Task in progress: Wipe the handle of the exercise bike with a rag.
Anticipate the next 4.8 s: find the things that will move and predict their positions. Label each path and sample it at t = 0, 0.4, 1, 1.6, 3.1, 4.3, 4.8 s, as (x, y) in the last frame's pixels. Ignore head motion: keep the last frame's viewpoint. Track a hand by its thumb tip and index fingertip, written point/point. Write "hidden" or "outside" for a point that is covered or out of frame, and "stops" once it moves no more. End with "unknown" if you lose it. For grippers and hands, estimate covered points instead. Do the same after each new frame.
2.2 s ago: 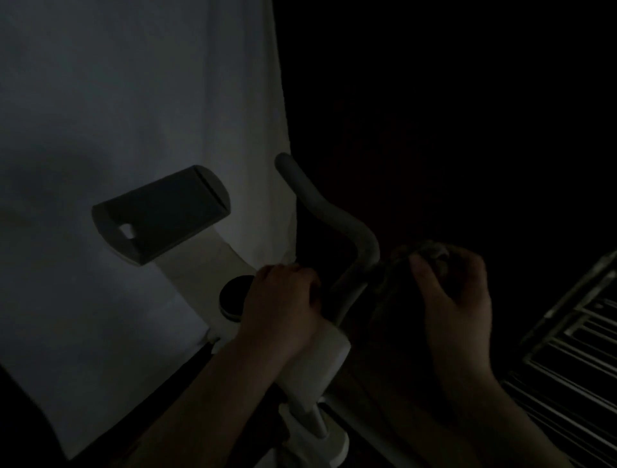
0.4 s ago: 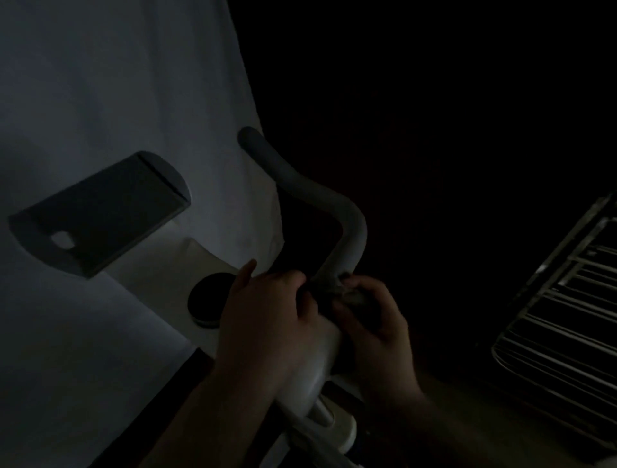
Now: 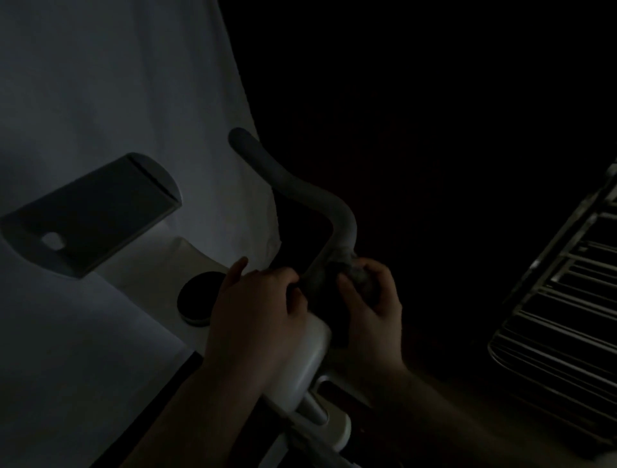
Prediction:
dark gray rag: (342, 285) (325, 284) (337, 264) (340, 285) (342, 259) (310, 284) (305, 271)
left hand: (298, 279)/(305, 275) (290, 267)/(297, 273) (301, 257)/(306, 268) (297, 259)/(312, 262) (321, 260)/(326, 248) (285, 238)/(298, 231) (286, 259)/(287, 283)
right hand: (337, 283)/(342, 269) (308, 288)/(303, 261) (330, 258)/(325, 240) (329, 294)/(333, 283) (337, 246)/(336, 232) (288, 296)/(280, 268) (310, 260)/(300, 249)

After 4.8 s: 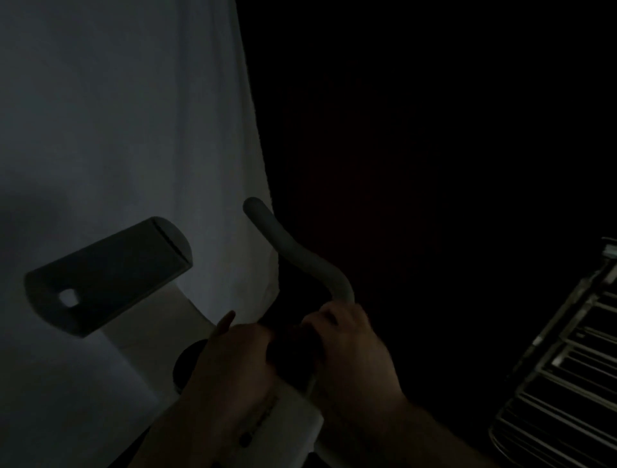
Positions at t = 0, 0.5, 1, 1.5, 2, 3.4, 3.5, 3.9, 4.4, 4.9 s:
dark gray rag: (301, 347) (318, 322) (292, 340) (309, 364) (331, 338) (362, 293) (357, 290) (343, 303) (326, 289) (329, 266)
left hand: (283, 331)/(282, 353) (277, 397)/(280, 356) (285, 386)/(274, 350) (294, 370)/(288, 352) (339, 365)/(320, 307) (343, 338)/(334, 313) (348, 338)/(330, 307) (342, 339)/(341, 329) (349, 337)/(336, 321) (349, 329)/(339, 319)
right hand: (307, 338)/(298, 323) (314, 322)/(306, 306) (288, 342)/(273, 326) (300, 373)/(290, 346) (330, 336)/(320, 311) (354, 293)/(353, 289) (354, 287)/(348, 287) (343, 309)/(331, 292) (328, 286)/(307, 280) (323, 269)/(312, 253)

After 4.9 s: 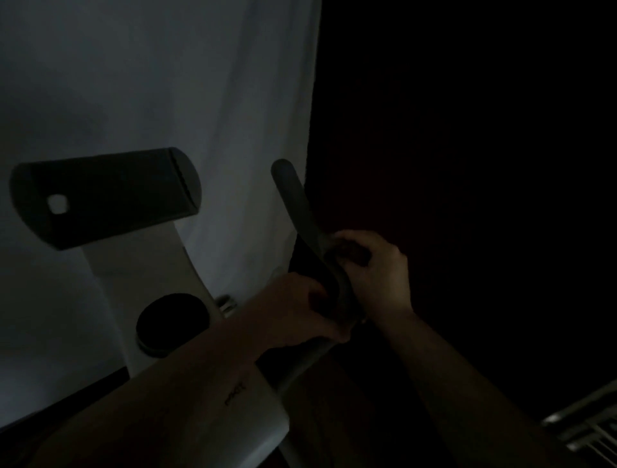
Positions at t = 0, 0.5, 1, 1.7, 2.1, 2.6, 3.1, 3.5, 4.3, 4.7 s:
dark gray rag: (347, 257) (338, 277) (348, 239) (369, 270) (346, 275) (321, 257) (317, 220) (319, 225) (307, 181) (291, 175)
left hand: (350, 333)/(342, 318) (350, 331)/(349, 321) (350, 331)/(337, 323) (345, 332)/(330, 325) (351, 334)/(348, 313) (356, 312)/(336, 313) (352, 310)/(339, 297) (360, 306)/(338, 296) (353, 305)/(336, 297) (353, 303)/(339, 295)
right hand: (340, 258)/(332, 236) (334, 280)/(327, 257) (343, 240)/(341, 227) (364, 267)/(368, 253) (333, 273)/(332, 255) (313, 260)/(304, 247) (305, 223)/(303, 210) (309, 229)/(306, 214) (299, 181)/(295, 173) (285, 176)/(282, 168)

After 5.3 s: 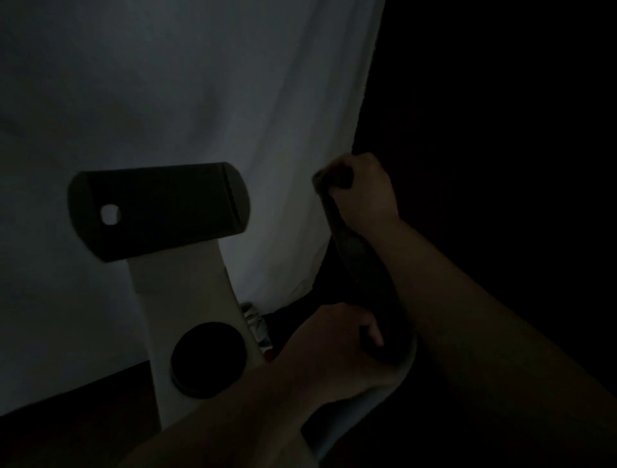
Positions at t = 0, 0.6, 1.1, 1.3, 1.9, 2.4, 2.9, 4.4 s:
dark gray rag: (334, 183) (327, 187) (325, 233) (323, 232) (324, 236) (320, 211) (355, 198) (372, 242)
left hand: (403, 361)/(385, 347) (405, 359)/(382, 341) (403, 361)/(385, 346) (402, 360)/(386, 346) (399, 362)/(383, 346) (406, 355)/(383, 345) (413, 347)/(376, 347) (404, 364)/(380, 347)
right hand: (335, 182)/(331, 177) (325, 212)/(318, 213) (323, 237)/(319, 230) (320, 243)/(317, 227) (312, 243)/(317, 232) (306, 210)/(319, 208) (348, 188)/(357, 191) (358, 239)/(362, 229)

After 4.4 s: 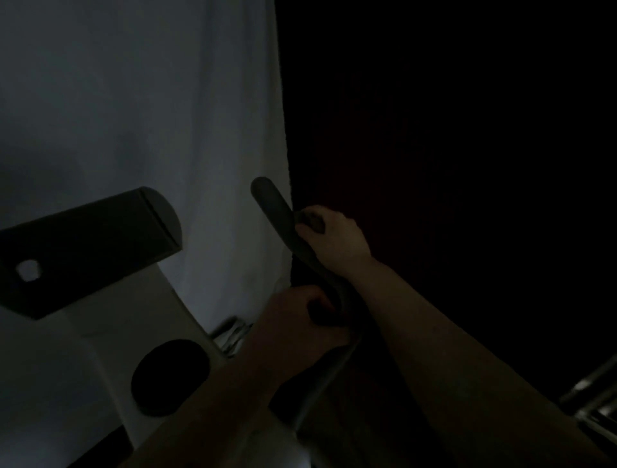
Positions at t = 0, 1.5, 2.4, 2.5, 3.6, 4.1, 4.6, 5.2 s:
dark gray rag: (311, 225) (348, 302) (345, 388) (352, 384) (350, 327) (361, 325) (359, 328) (349, 294)
left hand: (358, 323)/(336, 316) (326, 397)/(310, 374) (301, 431)/(300, 378) (305, 417)/(301, 370) (283, 396)/(290, 391) (302, 404)/(312, 358) (309, 399)/(310, 377) (347, 368)/(315, 362)
right hand: (296, 225)/(300, 215) (331, 293)/(338, 281) (337, 370)/(349, 361) (337, 371)/(348, 367) (339, 309)/(352, 294) (353, 309)/(364, 298) (357, 310)/(366, 301) (340, 281)/(341, 271)

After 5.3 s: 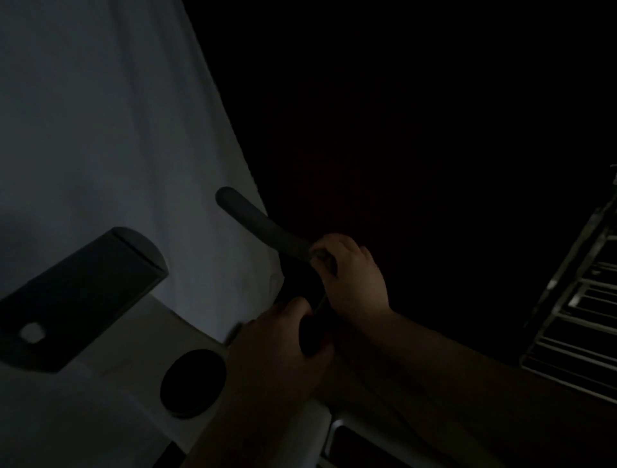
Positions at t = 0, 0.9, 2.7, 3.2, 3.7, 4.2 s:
dark gray rag: (324, 262) (339, 269) (267, 229) (244, 204) (234, 203) (232, 204)
left hand: (339, 328)/(313, 330) (336, 331)/(309, 335) (323, 317)/(312, 300) (336, 319)/(315, 310) (334, 324)/(312, 312) (323, 324)/(306, 322)
right hand: (315, 255)/(312, 244) (332, 260)/(332, 252) (259, 238)/(258, 219) (230, 213)/(239, 198) (226, 215)/(231, 197) (223, 211)/(228, 190)

